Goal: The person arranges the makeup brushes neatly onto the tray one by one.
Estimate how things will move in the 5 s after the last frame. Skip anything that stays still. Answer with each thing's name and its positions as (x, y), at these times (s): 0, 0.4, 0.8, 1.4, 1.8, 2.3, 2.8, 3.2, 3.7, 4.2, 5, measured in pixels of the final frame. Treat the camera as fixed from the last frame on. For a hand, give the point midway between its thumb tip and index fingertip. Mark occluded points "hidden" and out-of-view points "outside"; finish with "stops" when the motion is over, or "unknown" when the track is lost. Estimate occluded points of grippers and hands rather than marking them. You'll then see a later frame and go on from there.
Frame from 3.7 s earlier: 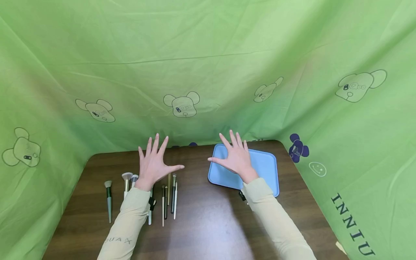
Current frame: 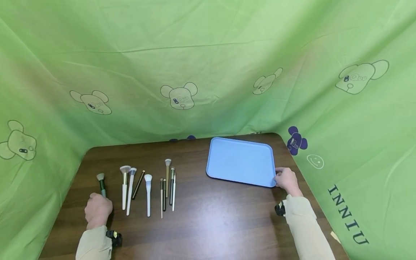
blue tray: (241, 162) (233, 164) (229, 164) stops
green-handled makeup brush: (103, 191) (103, 189) (107, 182) (126, 168) (138, 163) (153, 161) (172, 159) (185, 160) (197, 161) (200, 163) (200, 163)
left hand: (102, 204) (103, 201) (107, 192) (125, 178) (139, 173) (155, 169) (175, 167) (188, 166) (200, 166) (202, 170) (204, 170)
right hand: (283, 175) (275, 168) (270, 167) (263, 166) (254, 168) stops

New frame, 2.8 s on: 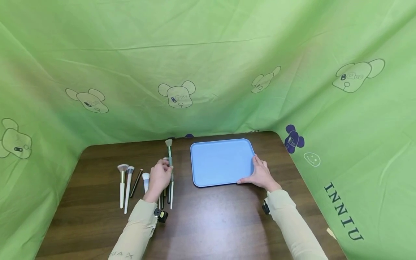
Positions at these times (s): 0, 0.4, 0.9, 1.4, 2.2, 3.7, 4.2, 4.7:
green-handled makeup brush: (170, 158) (183, 158) (195, 160) (198, 162) stops
left hand: (173, 166) (187, 164) (198, 165) (200, 169) (202, 169) (182, 153) (164, 159) (146, 166)

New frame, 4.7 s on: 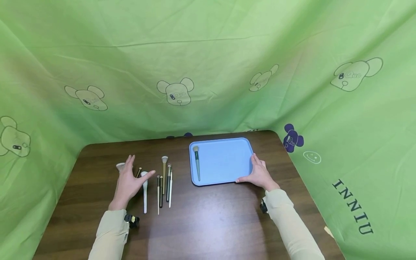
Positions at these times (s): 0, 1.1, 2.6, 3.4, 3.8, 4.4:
wide white brush with gold ferrule: (120, 168) (120, 168) (121, 177) (123, 170) (129, 168) (137, 163)
left hand: (145, 164) (120, 180) (120, 188) (124, 182) (129, 179) (139, 174)

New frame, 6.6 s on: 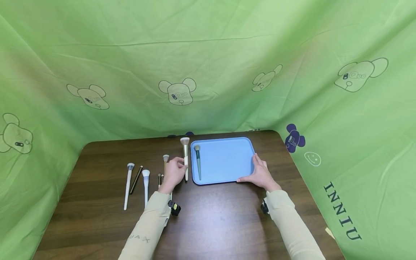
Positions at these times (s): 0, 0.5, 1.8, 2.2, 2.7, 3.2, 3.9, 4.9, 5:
wide white brush with gold ferrule: (186, 159) (194, 156) (208, 161) stops
left hand: (189, 164) (197, 162) (211, 168) (211, 168) (211, 167) (213, 159) (207, 150) (170, 152) (167, 153)

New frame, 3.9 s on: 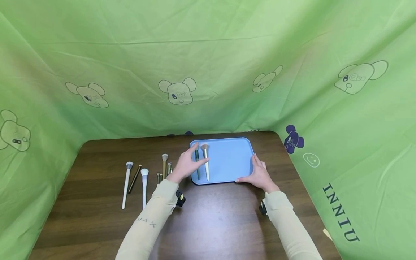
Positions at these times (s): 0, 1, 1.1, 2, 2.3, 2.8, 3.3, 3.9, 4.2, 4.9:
left hand: (206, 150) (169, 151) (166, 153) (138, 162) (132, 166) (125, 176) (125, 186) (127, 192) (127, 192) (129, 187)

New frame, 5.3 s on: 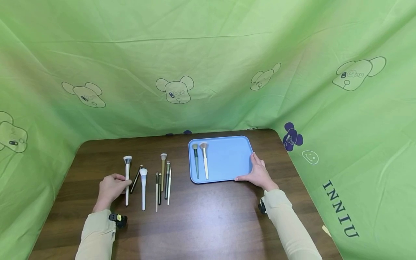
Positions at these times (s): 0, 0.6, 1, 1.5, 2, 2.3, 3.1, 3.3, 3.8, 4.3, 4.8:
slim white brush with silver ferrule: (127, 180) (132, 175) (138, 170) (146, 167) (152, 165) (155, 164) (172, 160) (176, 159) (187, 160) (193, 158) (200, 156)
left hand: (130, 183) (135, 176) (140, 171) (148, 168) (154, 167) (158, 167) (175, 164) (180, 163) (190, 164) (197, 161) (204, 159)

